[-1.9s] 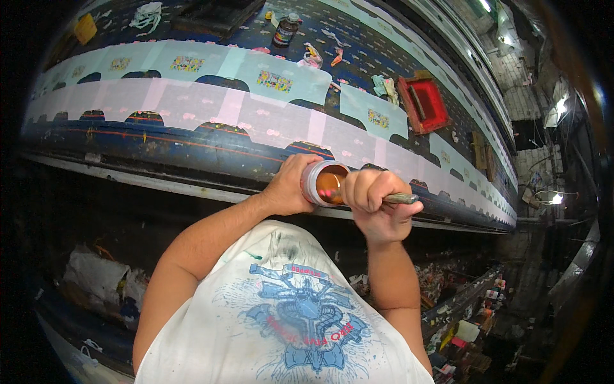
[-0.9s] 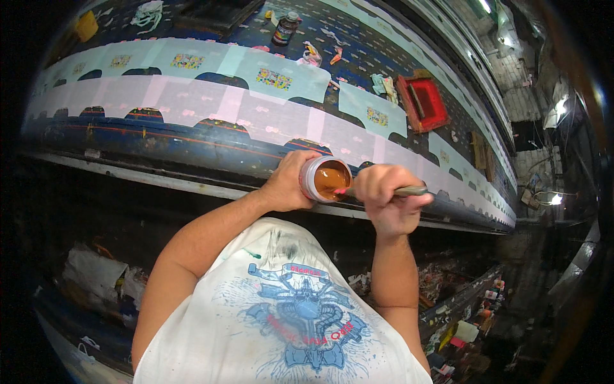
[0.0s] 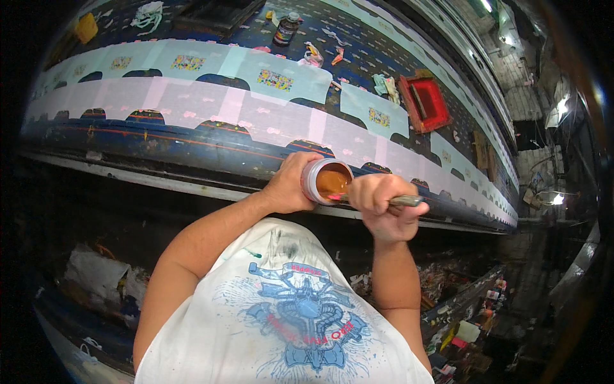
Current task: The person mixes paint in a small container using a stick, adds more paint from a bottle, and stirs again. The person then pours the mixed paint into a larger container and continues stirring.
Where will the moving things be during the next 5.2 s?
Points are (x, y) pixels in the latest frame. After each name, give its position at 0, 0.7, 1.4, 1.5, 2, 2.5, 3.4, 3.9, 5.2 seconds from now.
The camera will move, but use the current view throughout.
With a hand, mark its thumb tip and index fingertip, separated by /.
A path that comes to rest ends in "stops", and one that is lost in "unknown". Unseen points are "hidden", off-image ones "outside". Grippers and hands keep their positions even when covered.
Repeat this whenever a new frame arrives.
paint stirring stick: (374, 199) (383, 191) (387, 185) (368, 192) (400, 194) (369, 196) (391, 186) (410, 203) (380, 200)
right hand: (440, 213)/(385, 210) (446, 208)/(389, 202) (449, 213)/(393, 196) (429, 215)/(372, 204) (477, 226)/(421, 210) (429, 211)/(371, 207) (472, 189)/(438, 192) (521, 230)/(490, 229) (445, 215)/(384, 211)

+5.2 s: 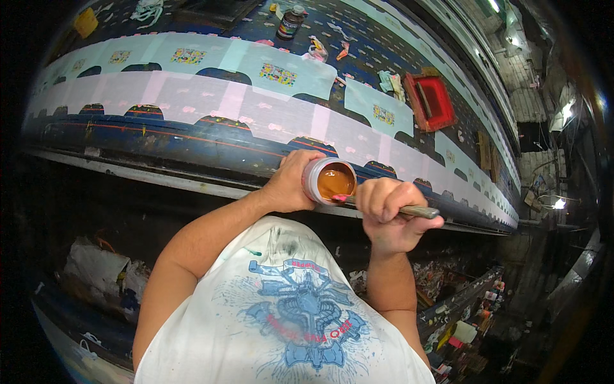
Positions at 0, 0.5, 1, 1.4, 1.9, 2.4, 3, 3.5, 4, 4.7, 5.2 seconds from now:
paint stirring stick: (384, 205) (393, 186) (382, 197) (391, 188) (377, 201) (397, 192) (390, 194) (368, 202) (387, 191) (386, 190) (387, 197)
right hand: (449, 224)/(387, 217) (455, 217)/(396, 196) (452, 209)/(392, 204) (458, 213)/(398, 199) (442, 228)/(383, 210) (458, 224)/(402, 202) (455, 217)/(396, 203) (428, 223)/(367, 212) (447, 220)/(389, 200) (448, 222)/(392, 198) (451, 213)/(390, 208)

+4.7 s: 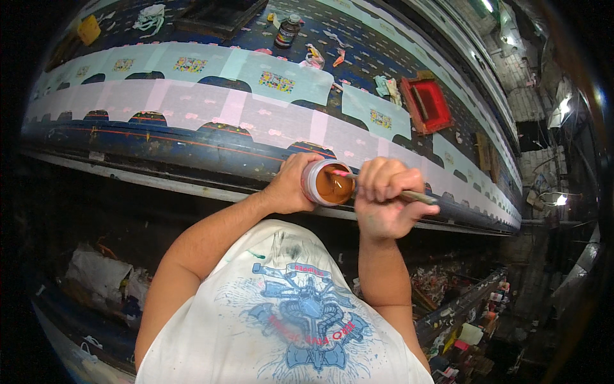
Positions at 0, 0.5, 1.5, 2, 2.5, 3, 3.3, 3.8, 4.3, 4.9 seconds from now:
paint stirring stick: (382, 186) (383, 193) (406, 175) (424, 169) (421, 169) (420, 169) (398, 168) (389, 173) stops
small plastic jar of orange-brown paint: (328, 182) (329, 183) (331, 173) stops
left hand: (314, 204)/(320, 159) (314, 204)/(321, 159) (324, 194)/(316, 148) (327, 206)/(327, 156) (348, 214)/(350, 168) (332, 202)/(318, 149) (241, 166)/(288, 138) (218, 165)/(268, 138) (246, 125)/(272, 117) (251, 112)/(267, 100)
right hand: (444, 215)/(389, 194) (446, 204)/(387, 204) (496, 184)/(466, 180) (517, 178)/(494, 177) (506, 167)/(484, 168) (500, 166)/(476, 166) (426, 165)/(398, 162) (358, 198)/(372, 156) (373, 184)/(389, 155) (400, 199)/(412, 183)

